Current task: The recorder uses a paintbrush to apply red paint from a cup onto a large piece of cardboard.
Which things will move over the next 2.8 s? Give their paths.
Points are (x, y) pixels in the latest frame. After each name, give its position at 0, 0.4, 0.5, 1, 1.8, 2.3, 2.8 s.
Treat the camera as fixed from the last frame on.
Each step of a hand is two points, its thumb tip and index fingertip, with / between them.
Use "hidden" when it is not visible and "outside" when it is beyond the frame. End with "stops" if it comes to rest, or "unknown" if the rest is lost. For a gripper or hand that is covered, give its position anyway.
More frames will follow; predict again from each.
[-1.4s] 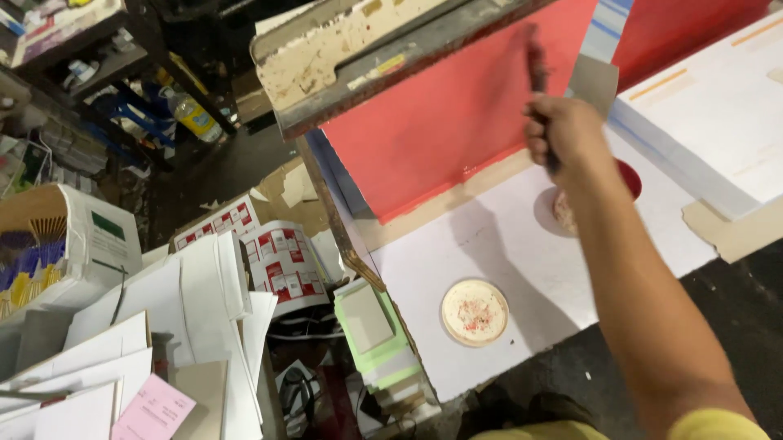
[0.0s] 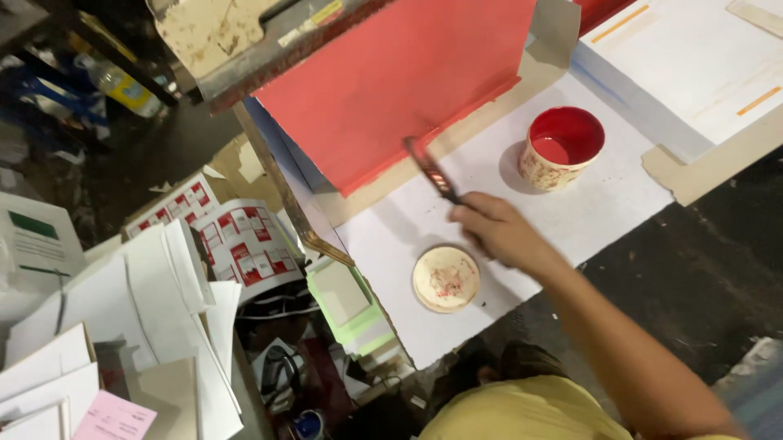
paintbrush with black handle: (445, 189) (591, 123) (601, 100) (566, 133) (559, 133) (587, 97) (587, 97)
round paint-stained cream lid: (445, 277) (445, 277) (445, 277) (445, 277) (458, 237) (546, 158) (555, 152)
right hand: (457, 215)/(452, 226) (622, 150)/(627, 135) (638, 109)/(643, 92) (603, 110)/(607, 115) (578, 121)/(586, 118) (582, 183)/(581, 141) (558, 193)/(561, 153)

